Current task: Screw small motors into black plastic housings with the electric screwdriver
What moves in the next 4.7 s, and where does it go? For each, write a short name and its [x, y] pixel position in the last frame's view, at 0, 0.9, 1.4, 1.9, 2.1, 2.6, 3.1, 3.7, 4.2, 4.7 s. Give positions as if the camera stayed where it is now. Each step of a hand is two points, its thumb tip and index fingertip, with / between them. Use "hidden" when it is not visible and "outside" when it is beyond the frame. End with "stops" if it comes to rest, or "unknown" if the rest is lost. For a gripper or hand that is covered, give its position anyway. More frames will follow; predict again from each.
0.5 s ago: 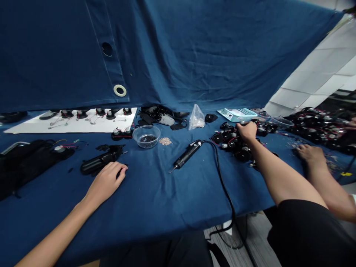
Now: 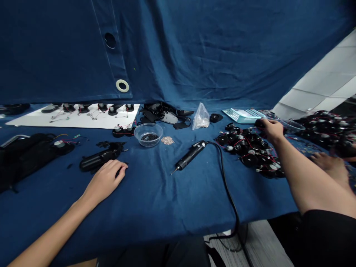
small round motor with red wires: [260, 124] [256, 107] [167, 173] [148, 199] [146, 204] [159, 187] stops
black oval plastic housing: [181, 125] [181, 125] [181, 125] [181, 125] [181, 125] [181, 125] [181, 125] [179, 125] [180, 118] [138, 172]
left hand: [126, 169]/[127, 169] [127, 170]/[130, 169] [176, 198]/[163, 168] [158, 212]/[144, 183] [160, 211]/[145, 183] [165, 200]/[158, 176] [155, 207]/[151, 179] [127, 186]/[131, 179] [127, 186]/[131, 180] [138, 189]/[135, 164]
right hand: [260, 120]/[261, 123] [259, 106]/[259, 105] [166, 182]/[169, 170] [164, 209]/[148, 200] [166, 213]/[149, 201] [183, 184]/[181, 180] [185, 185]/[181, 167] [182, 126]/[184, 125] [184, 119]/[184, 120] [148, 162]/[152, 161]

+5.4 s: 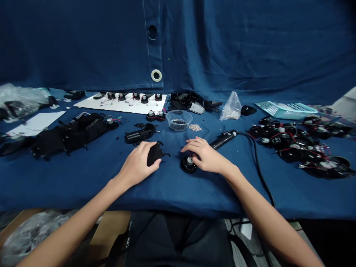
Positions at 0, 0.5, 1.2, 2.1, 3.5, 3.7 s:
black oval plastic housing: [156, 154] [165, 160] [180, 162] stops
left hand: [159, 159]/[157, 143] [168, 165]/[172, 152] [179, 173]/[180, 163] stops
right hand: [196, 156]/[183, 152] [190, 163]/[188, 157] [189, 161]/[188, 155] [188, 161]/[187, 155] [186, 173]/[181, 152] [186, 173]/[181, 152]

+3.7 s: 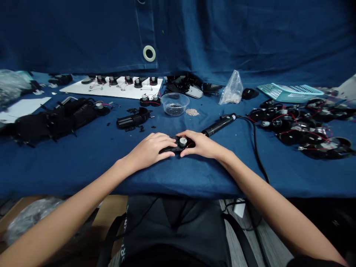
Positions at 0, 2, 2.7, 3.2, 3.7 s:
small round motor with red wires: [182, 143] hidden [168, 137] stops
black oval plastic housing: [174, 147] [175, 136] [180, 135] stops
black corded electric screwdriver: [219, 125] hidden [225, 108] stops
left hand: [173, 155]/[176, 146] [169, 133]/[158, 134] [174, 146]/[172, 132] [173, 148]/[173, 132] [177, 143]/[177, 129]

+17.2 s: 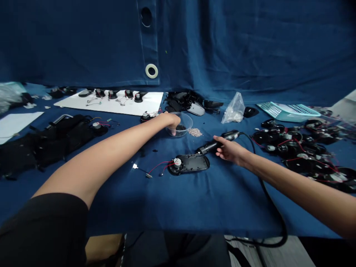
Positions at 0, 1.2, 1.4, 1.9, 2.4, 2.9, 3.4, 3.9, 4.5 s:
small round motor with red wires: [176, 165] [176, 165] [176, 165] [176, 165] [176, 165] [176, 165] [176, 165] [177, 164] [186, 160]
black oval plastic housing: [189, 164] [189, 164] [189, 164] [189, 164] [189, 164] [189, 164] [189, 164] [191, 164] [200, 161]
black corded electric screwdriver: [218, 142] [220, 125] [219, 126] [214, 127] [208, 129] [205, 130] [207, 130] [266, 114] [246, 103]
left hand: [175, 135]/[175, 130] [182, 125]/[181, 125] [186, 126]/[185, 126] [187, 129]/[187, 129] [186, 131]/[185, 131] [188, 131]/[188, 129] [186, 131]/[186, 132] [189, 170]/[186, 150] [195, 175]/[194, 155]
right hand: [215, 137]/[219, 144] [227, 115]/[224, 128] [226, 116]/[222, 129] [222, 117]/[218, 131] [218, 118]/[214, 133] [214, 120]/[211, 134] [215, 120]/[212, 134] [276, 101]/[264, 105] [222, 110]/[224, 115]

